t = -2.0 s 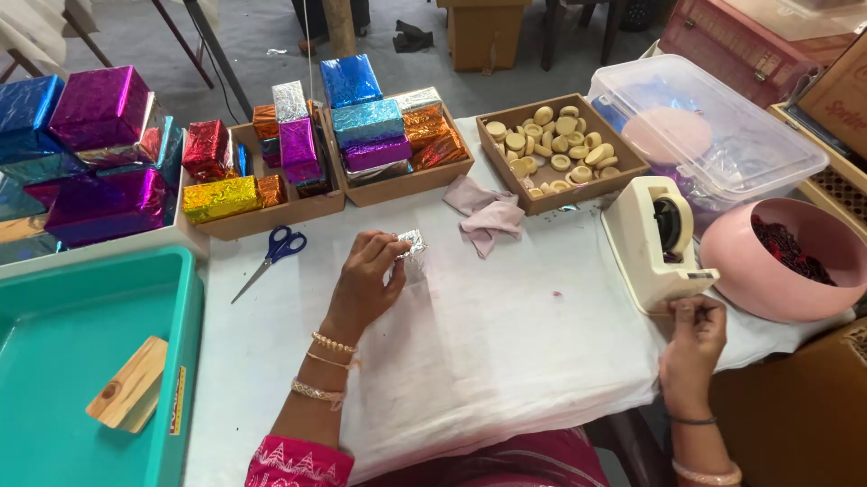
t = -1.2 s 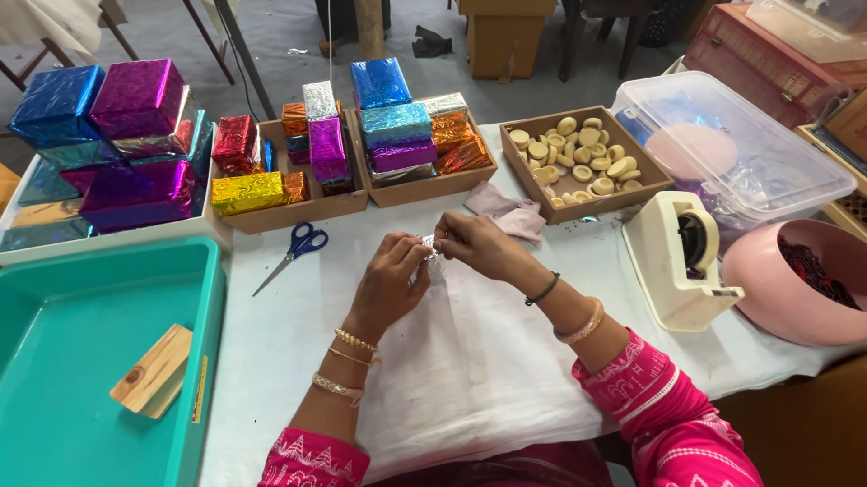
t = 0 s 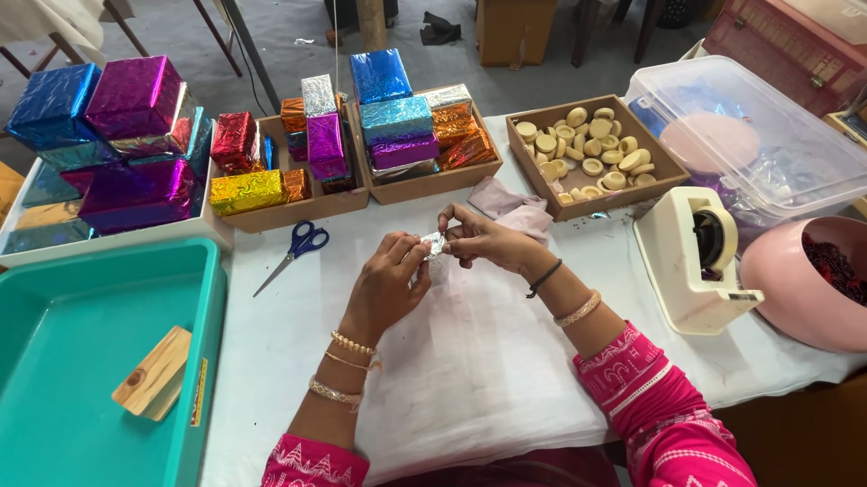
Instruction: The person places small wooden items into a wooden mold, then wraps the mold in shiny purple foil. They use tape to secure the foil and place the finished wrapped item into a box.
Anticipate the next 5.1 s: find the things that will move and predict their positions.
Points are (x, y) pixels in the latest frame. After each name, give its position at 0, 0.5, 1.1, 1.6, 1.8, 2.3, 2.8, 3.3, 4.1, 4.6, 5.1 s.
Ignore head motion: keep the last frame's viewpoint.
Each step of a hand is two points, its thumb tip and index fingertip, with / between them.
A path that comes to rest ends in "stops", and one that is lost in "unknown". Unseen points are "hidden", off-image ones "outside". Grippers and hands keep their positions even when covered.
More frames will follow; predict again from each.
silver foil-wrapped block: (432, 246) (432, 244) (412, 227) (413, 219) (420, 217) (449, 179) (473, 92) (430, 59) (446, 95) (459, 111) (467, 131)
left hand: (424, 264)/(429, 246) (429, 265)/(425, 239) (420, 268)/(434, 252) (418, 266)/(437, 246) (397, 253)/(404, 226) (413, 264)/(420, 255) (421, 279)/(423, 275) (421, 283)/(421, 283) (418, 289)/(418, 285) stops
right hand: (444, 247)/(443, 232) (445, 242)/(446, 230) (448, 230)/(436, 216) (447, 226)/(443, 218) (451, 221)/(448, 211) (482, 189)/(482, 179) (505, 107)/(508, 98) (457, 66)/(460, 62) (466, 90)/(466, 90) (486, 101)/(477, 96) (488, 111)/(477, 113)

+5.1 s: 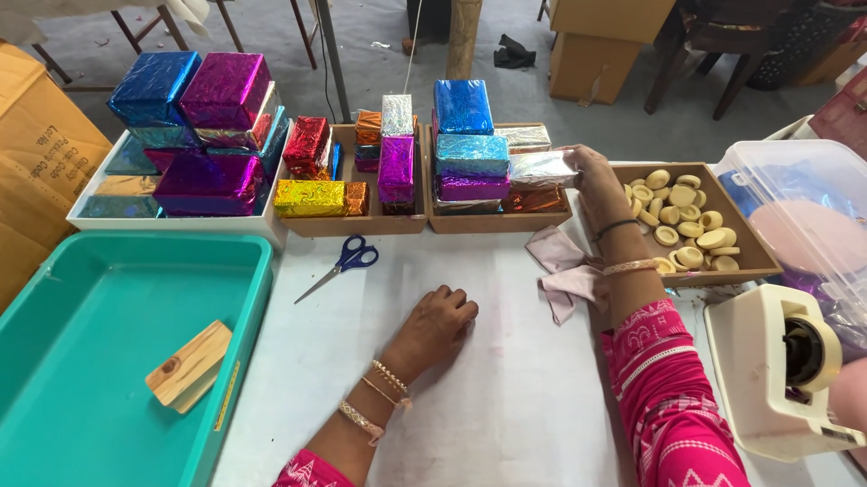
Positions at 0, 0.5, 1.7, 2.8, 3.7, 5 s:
wooden mold with swivel lid: (188, 365) (188, 365) (188, 365) (177, 306) (489, 269) (491, 283)
pale pink cloth: (564, 271) (564, 271) (551, 239) (559, 280) (518, 280) (553, 254)
left hand: (464, 323)/(465, 319) (462, 322)/(465, 316) (470, 311)/(469, 305) (201, 333)/(152, 318) (497, 295)/(481, 258) (473, 268)/(492, 261)
right hand: (570, 153)/(558, 152) (564, 143)/(559, 142) (531, 251)/(543, 254) (544, 259)/(553, 247) (517, 249)/(506, 240) (520, 261)/(540, 215)

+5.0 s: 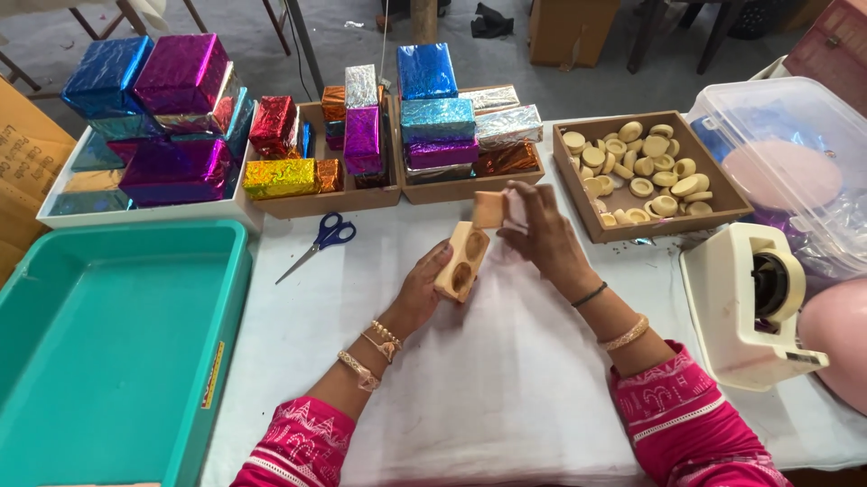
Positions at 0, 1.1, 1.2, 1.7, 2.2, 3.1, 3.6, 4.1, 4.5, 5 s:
wooden mold with swivel lid: (463, 261) (441, 236) (445, 240) (479, 276) (502, 282) (487, 252) (504, 244) (513, 235) (548, 244) (531, 228)
pale pink cloth: (522, 227) (423, 279) (427, 277) (484, 220) (519, 203) (557, 224) stops
left hand: (447, 247)/(466, 239) (406, 242)/(428, 232) (413, 241)/(433, 230) (460, 259)/(485, 248) (475, 280)/(492, 277) (451, 264)/(445, 250) (455, 267)/(459, 255) (456, 271)/(462, 258) (457, 276)/(463, 266) (469, 284)/(445, 247)
right hand: (492, 237)/(507, 189) (435, 302)/(423, 269) (442, 297)/(426, 270) (490, 232)/(494, 215) (517, 207)/(523, 210) (621, 169)/(631, 173) (631, 195)/(635, 188) (617, 195)/(622, 186) (608, 166)/(630, 163) (444, 248)/(449, 229)

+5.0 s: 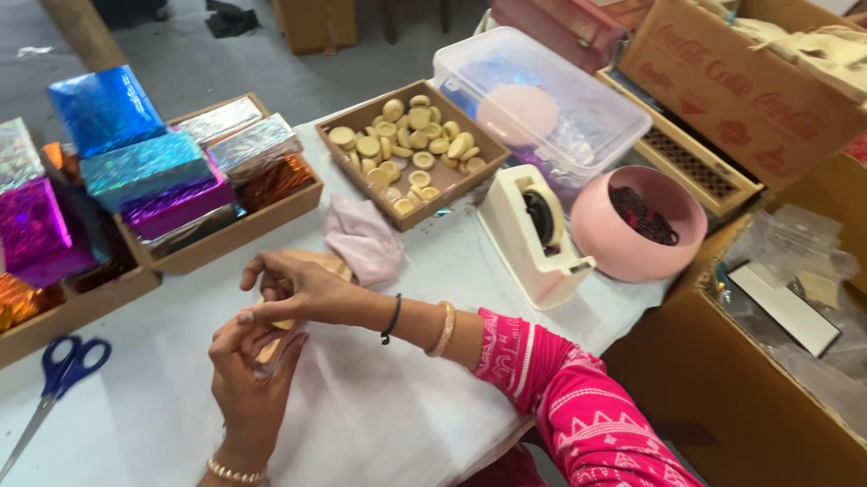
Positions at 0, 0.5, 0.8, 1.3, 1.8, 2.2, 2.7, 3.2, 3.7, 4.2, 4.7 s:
pale pink cloth: (363, 238) (363, 238) (354, 245) (230, 315) (290, 326) (385, 209) (440, 198) (435, 200) (427, 195) (347, 300) (256, 258)
small round wooden cup: (280, 322) (265, 315) (262, 309) (269, 315) (277, 322) (260, 324) hidden hidden hidden hidden (260, 338)
small round wooden cup: hidden hidden hidden hidden hidden hidden hidden hidden (396, 152) (260, 309) (267, 305)
left hand: (300, 342)/(249, 318) (282, 329)/(242, 307) (274, 321)/(247, 302) (251, 321)/(231, 315) (290, 330)/(262, 305) (272, 325)/(247, 312) (287, 334)/(277, 328) (282, 333)/(275, 328) (280, 330)/(273, 325) (256, 326)/(240, 291) (237, 313)/(226, 297)
right hand: (246, 322)/(247, 293) (285, 265)/(273, 253) (335, 228)/(343, 218) (258, 342)/(234, 319) (283, 299)/(287, 294) (365, 157)/(386, 172) (410, 176)/(430, 172) (404, 182)/(402, 160) (393, 166)/(409, 144) (271, 323)/(247, 293) (208, 325)/(209, 299)

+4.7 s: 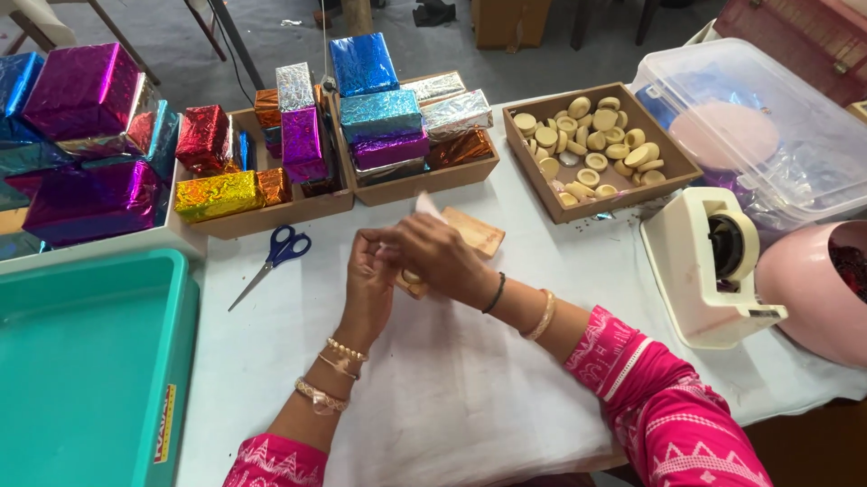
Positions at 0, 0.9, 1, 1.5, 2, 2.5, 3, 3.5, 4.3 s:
wooden mold with swivel lid: (454, 241) (454, 241) (442, 249) (442, 249) (429, 256) (431, 260) (420, 261) (421, 274) (428, 248)
pale pink cloth: (428, 210) (515, 238) (507, 249) stops
left hand: (400, 251)/(393, 236) (432, 264)/(418, 254) (428, 265)/(419, 252) (436, 282)/(428, 256) (421, 291)/(413, 232) (439, 288)/(423, 231) (413, 284)/(401, 231) (414, 304)/(392, 259) outside
right hand: (384, 251)/(392, 230) (463, 212)/(472, 197) (451, 221)/(452, 207) (455, 231)/(448, 208) (448, 267)/(420, 232) (442, 283)/(413, 228) (442, 280)/(420, 235) (448, 277)/(429, 235) (453, 259)/(440, 217)

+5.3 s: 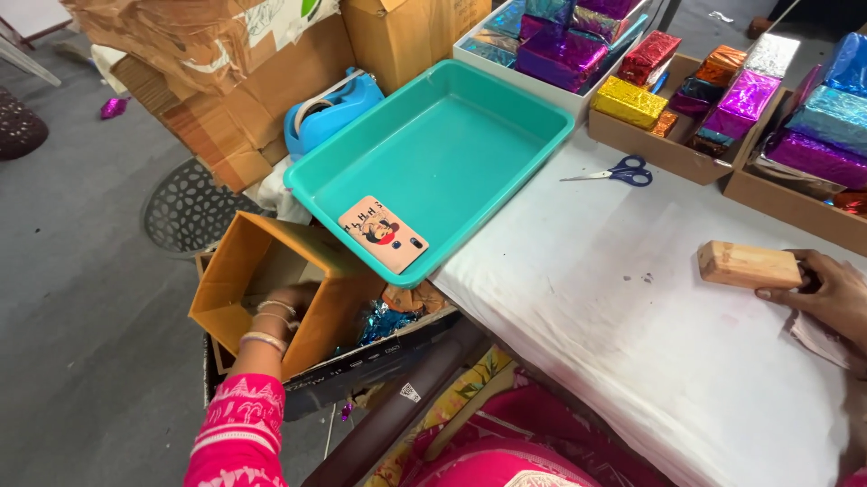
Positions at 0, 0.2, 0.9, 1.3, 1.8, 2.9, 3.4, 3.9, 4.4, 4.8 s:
wooden mold with swivel lid: (749, 265) (745, 264) (742, 267) (755, 281) (859, 261) stops
crumpled purple and red foil: hidden (268, 263) (254, 240) (405, 223) (718, 258) (739, 277) (763, 274) (766, 277) (735, 285) (734, 282)
left hand: (323, 292)/(323, 297) (265, 249)/(275, 248) (230, 226)/(248, 207) (382, 210)/(403, 179) (721, 232)/(729, 238) (700, 270)/(707, 267) (715, 292)/(712, 272) (701, 285)/(703, 270) (708, 270)/(702, 265) (702, 265)/(701, 255)
right hand: (754, 299)/(785, 264) (755, 296)/(781, 260) (751, 299)/(781, 259) (732, 272)/(755, 228) (753, 247)/(753, 222) (770, 271)/(771, 238) (793, 263)/(807, 238) (816, 259)/(831, 240) (786, 259)/(776, 243) (733, 289)/(740, 280)

